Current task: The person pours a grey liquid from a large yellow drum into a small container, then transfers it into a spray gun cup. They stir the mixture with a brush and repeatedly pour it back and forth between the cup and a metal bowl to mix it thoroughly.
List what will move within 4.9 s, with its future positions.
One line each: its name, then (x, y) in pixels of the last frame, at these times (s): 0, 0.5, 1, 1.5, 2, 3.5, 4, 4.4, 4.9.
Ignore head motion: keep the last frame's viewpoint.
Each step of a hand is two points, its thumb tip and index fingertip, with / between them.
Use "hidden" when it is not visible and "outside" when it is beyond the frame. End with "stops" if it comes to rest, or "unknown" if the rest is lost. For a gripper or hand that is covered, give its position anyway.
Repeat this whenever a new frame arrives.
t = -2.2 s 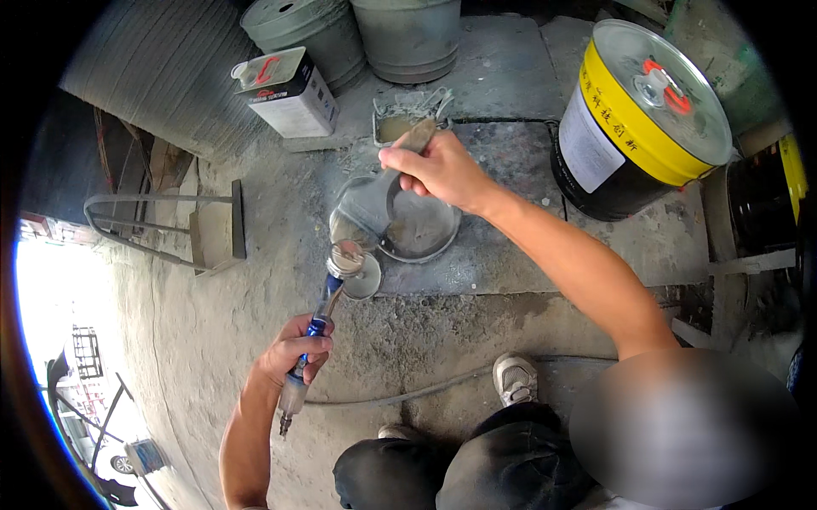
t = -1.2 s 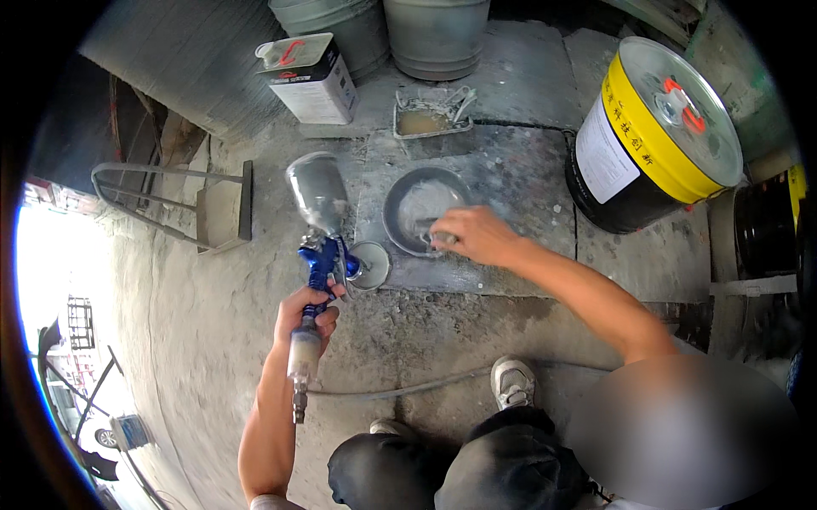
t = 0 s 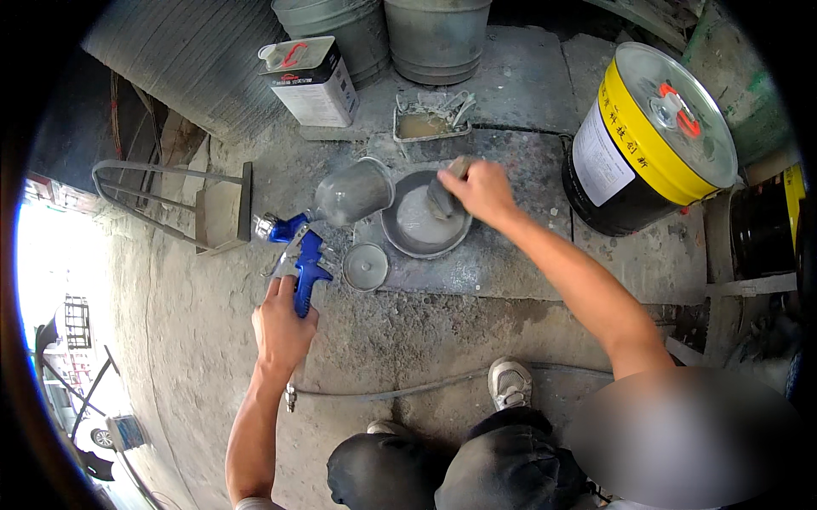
blue spray gun with metal cup: (301, 236) (314, 235) (318, 235) (287, 254) (295, 263) (284, 247) (307, 259) (299, 264) (280, 289)
grey paint brush: (447, 185) (414, 169) (408, 156) (440, 172) (445, 213) (443, 217) (423, 199) (445, 203) (445, 214)
left hand: (306, 311)/(294, 287) (289, 305)/(288, 276) (291, 309)/(288, 280) (281, 323)/(274, 305) (298, 320)/(289, 310) (273, 293)/(264, 284) (292, 302)/(283, 293) (290, 305)/(276, 303) (284, 314)/(270, 319)
right hand: (437, 178)/(452, 184) (412, 156)/(417, 170) (416, 129)/(427, 149) (434, 155)/(442, 169) (445, 197)/(446, 205) (443, 229)/(441, 219) (443, 211)/(438, 200) (464, 209)/(454, 203) (456, 213)/(456, 199)

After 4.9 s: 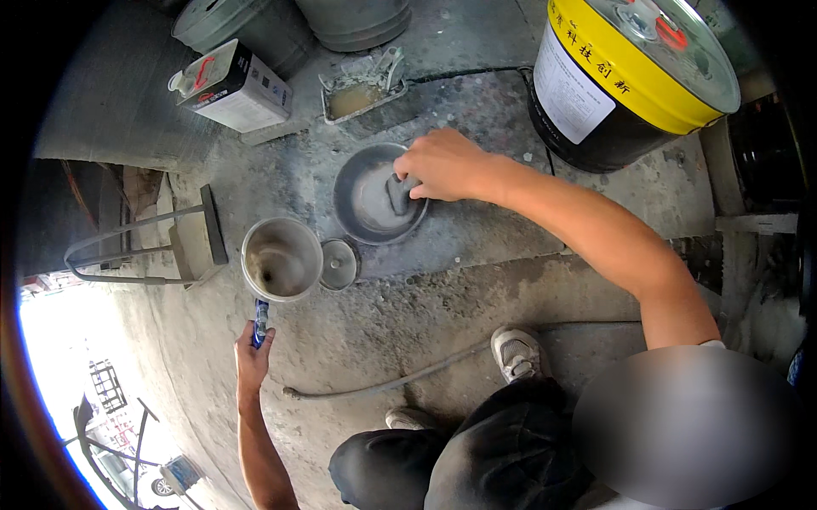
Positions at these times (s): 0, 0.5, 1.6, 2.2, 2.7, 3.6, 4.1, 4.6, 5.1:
blue spray gun with metal cup: (262, 306) (273, 293) (277, 293) (226, 247) (234, 255) (300, 222) (304, 232) (300, 252) (298, 231)
grey paint brush: (403, 187) (399, 199) hidden (403, 148) (405, 179) (355, 179) (393, 181) (343, 195) (383, 168)
left hand: (272, 329)/(261, 337) (278, 327)/(268, 334) (277, 325)/(270, 323) (227, 300)/(217, 295) (241, 306)/(227, 298) (310, 254)/(315, 265) (298, 260)/(315, 277) (285, 278)/(302, 302) (299, 263)/(305, 281)
right hand: (416, 183)/(412, 168) (416, 199)/(410, 188) (323, 247)/(341, 238) (420, 132)/(431, 133) (399, 183)/(401, 171) (371, 159)/(368, 166) (398, 193)/(399, 184) (361, 195)/(355, 193) (385, 171)/(383, 166)

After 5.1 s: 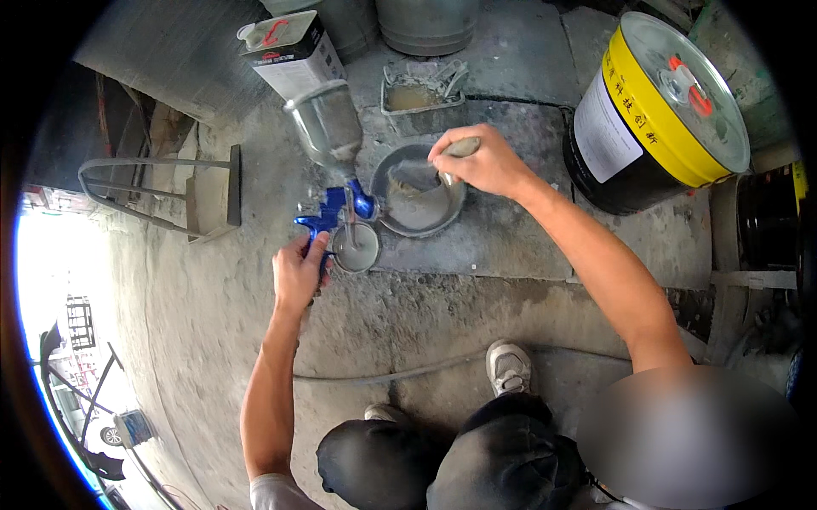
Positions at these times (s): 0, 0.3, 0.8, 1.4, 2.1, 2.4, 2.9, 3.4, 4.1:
blue spray gun with metal cup: (333, 205) (338, 192) (344, 193) (333, 195) (320, 216) (329, 219) (327, 248) (323, 236) (311, 226)
grey paint brush: (433, 164) (423, 185) (399, 183) (407, 165) (433, 185) (417, 157) (423, 199) (431, 118) (429, 198)
left hand: (327, 236)/(327, 255) (329, 233)/(317, 235) (342, 229)/(330, 234) (344, 232)/(346, 238) (306, 239)/(326, 252) (312, 242)/(332, 260) (303, 276)/(319, 300) (306, 281)/(326, 305) (318, 273)/(321, 254)
right hand: (435, 167)/(432, 163) (427, 192)/(427, 186) (412, 187)/(409, 183) (421, 161)/(417, 169) (436, 170)/(436, 175) (434, 130)/(431, 144) (423, 202)/(428, 193) (434, 90)/(432, 107) (427, 224)/(428, 212)

